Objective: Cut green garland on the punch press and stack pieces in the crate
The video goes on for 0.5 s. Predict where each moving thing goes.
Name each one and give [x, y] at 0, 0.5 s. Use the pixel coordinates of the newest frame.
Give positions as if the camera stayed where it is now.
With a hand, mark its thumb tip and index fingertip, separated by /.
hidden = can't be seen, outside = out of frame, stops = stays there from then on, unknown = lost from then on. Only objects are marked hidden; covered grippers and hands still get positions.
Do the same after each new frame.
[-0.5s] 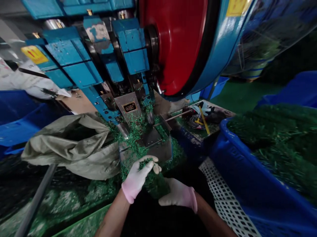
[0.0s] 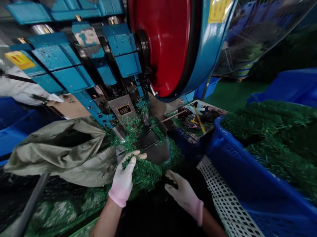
bunch of green garland pieces: [146, 174] [153, 181]
left hand: [138, 154]/[142, 152] [151, 166]/[157, 164]
right hand: [165, 182]/[163, 170] [151, 193]/[149, 184]

